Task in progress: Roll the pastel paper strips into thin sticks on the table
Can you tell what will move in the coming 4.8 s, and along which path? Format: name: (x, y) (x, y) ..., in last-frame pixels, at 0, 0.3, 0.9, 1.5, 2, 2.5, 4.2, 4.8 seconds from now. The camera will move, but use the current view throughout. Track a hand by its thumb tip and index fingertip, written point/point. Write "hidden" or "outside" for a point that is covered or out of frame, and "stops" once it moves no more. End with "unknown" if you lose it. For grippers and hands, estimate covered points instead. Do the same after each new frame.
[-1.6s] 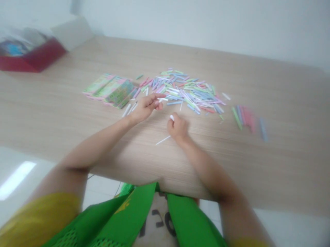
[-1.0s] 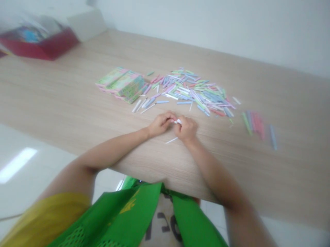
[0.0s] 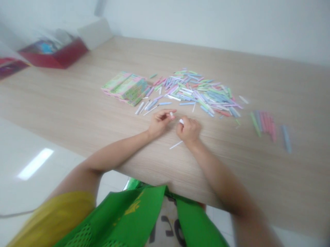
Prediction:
thin white rod with dark tip: (176, 145) (176, 145) (176, 145) (176, 145) (176, 145) (176, 145) (176, 122) (171, 125)
rolled white paper tube: (181, 121) (180, 122) (177, 124) (180, 123) (183, 124) (207, 116) hidden hidden
small white paper stick: (172, 115) (173, 114) (176, 121) hidden hidden hidden hidden hidden
left hand: (176, 117)/(176, 111) (176, 116)/(178, 109) (175, 117)/(174, 117) (178, 123)/(182, 120) (181, 133)/(180, 113) (165, 109)/(166, 109) (175, 120)/(177, 118) (172, 124)/(172, 125)
right hand: (183, 123)/(180, 123) (181, 124)/(180, 124) (179, 124)/(178, 125) (181, 125)/(179, 124) (181, 125)/(180, 126) (213, 109)/(205, 120) (186, 131)/(177, 134) (183, 133)/(176, 139)

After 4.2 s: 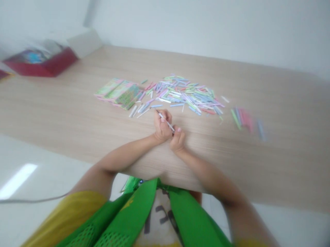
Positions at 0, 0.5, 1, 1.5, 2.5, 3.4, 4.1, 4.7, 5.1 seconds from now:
thin white rod with dark tip: (166, 121) (163, 125) (173, 121) (181, 121) (178, 119) (182, 110) (212, 99) (240, 81) (227, 97)
rolled white paper tube: hidden hidden hidden (182, 126) (181, 122) (184, 117) (213, 105) hidden hidden
left hand: (164, 118)/(167, 118) (162, 122)/(162, 124) (178, 126)/(177, 127) (185, 124)/(183, 126) (181, 118)/(177, 121) (188, 98)/(183, 106) unknown
right hand: (176, 128)/(168, 133) (173, 130)/(168, 137) (179, 127)/(172, 129) (188, 122)/(176, 125) (187, 119)/(180, 122) (188, 103)/(180, 111) (247, 74)/(210, 101) (265, 71)/(223, 100) (241, 82)/(217, 104)

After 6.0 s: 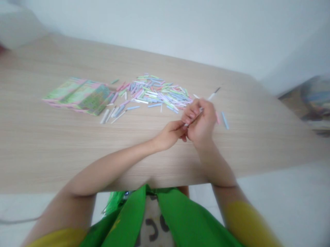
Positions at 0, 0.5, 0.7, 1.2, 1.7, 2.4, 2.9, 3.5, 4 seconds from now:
thin white rod with dark tip: (206, 104) (176, 114) (169, 121) (172, 122) (170, 120) (171, 120) (170, 119) (167, 118) (163, 122)
rolled white paper tube: hidden (169, 120) (166, 131) (170, 125) (168, 124) (167, 124) (168, 125) (162, 120) (162, 122)
left hand: (194, 126)/(187, 134) (170, 124)/(169, 126) (169, 129)/(169, 133) (168, 128)/(172, 132) (166, 129)/(171, 128) (165, 129)/(170, 131) (166, 129)/(170, 130) (160, 122)/(164, 118) (159, 121)/(163, 118)
right hand: (202, 93)/(197, 112) (179, 102)/(169, 102) (168, 108)/(162, 108) (179, 104)/(171, 110) (174, 103)/(174, 111) (175, 104)/(177, 111) (175, 104)/(175, 111) (172, 116)/(167, 115) (164, 123)/(161, 120)

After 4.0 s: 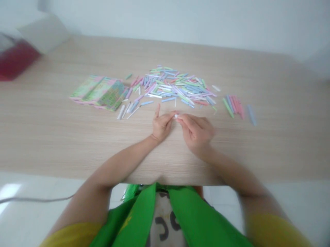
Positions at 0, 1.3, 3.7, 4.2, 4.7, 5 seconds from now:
thin white rod with dark tip: (179, 117) (186, 117) hidden (194, 116) (196, 118) (185, 121)
rolled white paper tube: (176, 117) (183, 123) (182, 125) (183, 124) (187, 129) (182, 124)
left hand: (174, 116)/(178, 113) (183, 126)/(183, 130) (183, 125)/(182, 124) (186, 128)/(185, 125) (189, 133)/(190, 128) (186, 129)/(185, 124)
right hand: (181, 119)/(177, 116) (185, 100)/(188, 109) unknown

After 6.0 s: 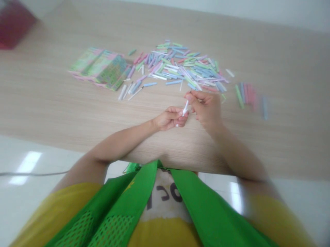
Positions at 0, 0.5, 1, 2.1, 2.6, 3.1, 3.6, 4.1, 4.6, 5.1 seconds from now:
thin white rod with dark tip: (185, 109) (180, 107) (158, 97) (153, 100) (174, 107) (193, 115) (185, 108) (184, 110) (199, 100) (195, 108)
rolled white paper tube: (184, 113) (178, 110) (161, 106) (159, 109) (160, 108) (161, 108) (170, 108) (174, 109) (183, 103) (183, 105)
left hand: (187, 114)/(186, 117) (182, 98)/(176, 111) (159, 87)/(156, 92) (153, 88)/(150, 96) (174, 109)/(176, 117) (156, 89)/(159, 91) (164, 103)/(166, 102) (176, 107)/(175, 111) (175, 106)/(179, 107) (179, 107)/(179, 111)
right hand: (186, 92)/(184, 100) (181, 94)/(179, 98) (174, 110)/(171, 109) (174, 112)/(175, 121) (174, 102)/(167, 101) (203, 84)/(190, 95) (173, 105)/(176, 107) (173, 106)/(172, 106) (185, 96)/(188, 104) (186, 97)/(190, 104)

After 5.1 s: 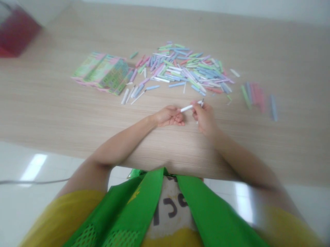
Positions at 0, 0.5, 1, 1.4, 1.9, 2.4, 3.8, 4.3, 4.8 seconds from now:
thin white rod with dark tip: (200, 111) (197, 115) (191, 119) (185, 128) (200, 113) (206, 105) (192, 116) (189, 117) (216, 93)
rolled white paper tube: (188, 108) (186, 108) (186, 111) (169, 103) (153, 89) (187, 114) (188, 117) (188, 117) (208, 98)
left hand: (183, 110)/(183, 115) (179, 103)/(182, 108) (184, 112)/(184, 105) (172, 106)/(180, 103) (153, 87)/(162, 93) (189, 114)/(182, 121) (188, 116)/(189, 123) (189, 117)/(186, 126) (214, 99)/(201, 110)
right hand: (191, 100)/(195, 107) (190, 100)/(192, 108) (188, 101)/(188, 110) (181, 109)/(178, 118) (203, 91)/(200, 108) (213, 85)/(208, 104) (197, 102)/(203, 114) (192, 102)/(199, 110) (224, 64)/(229, 88)

